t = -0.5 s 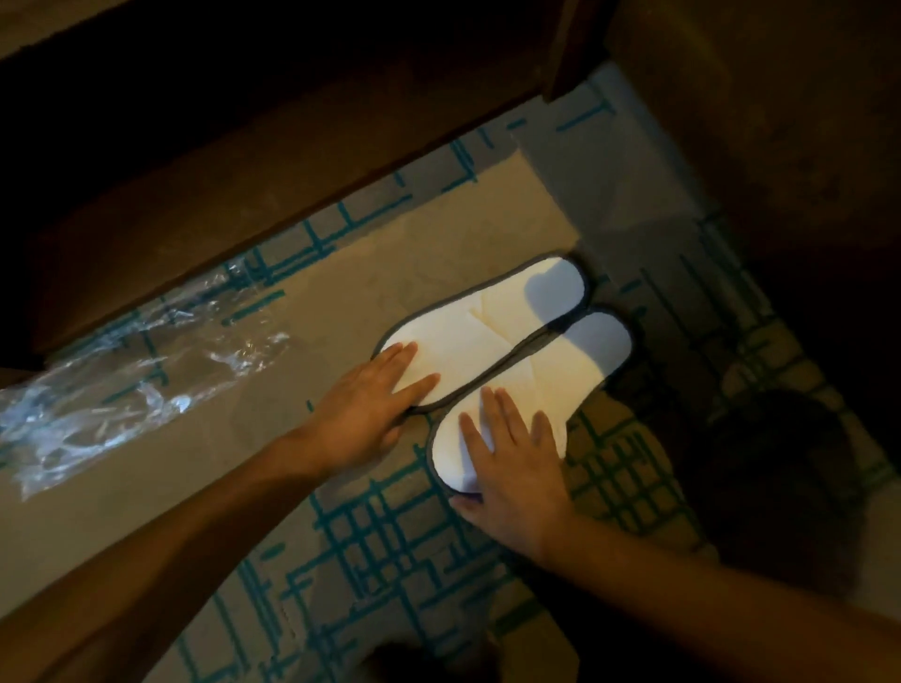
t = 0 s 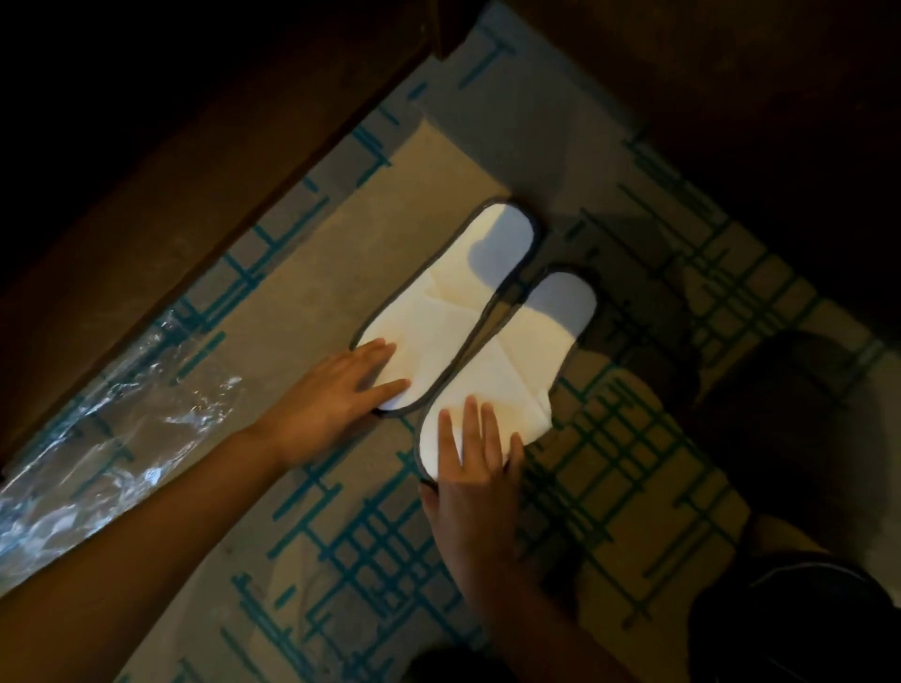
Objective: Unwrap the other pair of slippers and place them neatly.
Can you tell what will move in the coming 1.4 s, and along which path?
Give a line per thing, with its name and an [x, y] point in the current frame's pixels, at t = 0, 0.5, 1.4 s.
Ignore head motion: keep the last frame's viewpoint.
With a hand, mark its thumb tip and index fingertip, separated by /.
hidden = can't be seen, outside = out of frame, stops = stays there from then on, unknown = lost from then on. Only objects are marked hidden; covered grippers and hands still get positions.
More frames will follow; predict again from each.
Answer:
white slipper with dark trim: [443, 306] [504, 258] [531, 230]
white slipper with dark trim: [510, 372] [562, 336] [595, 299]
left hand: [403, 420]/[414, 360] [430, 341]/[467, 296] [468, 304]/[474, 268]
right hand: [415, 516]/[443, 429] [459, 454]/[495, 387] [504, 414]/[528, 361]

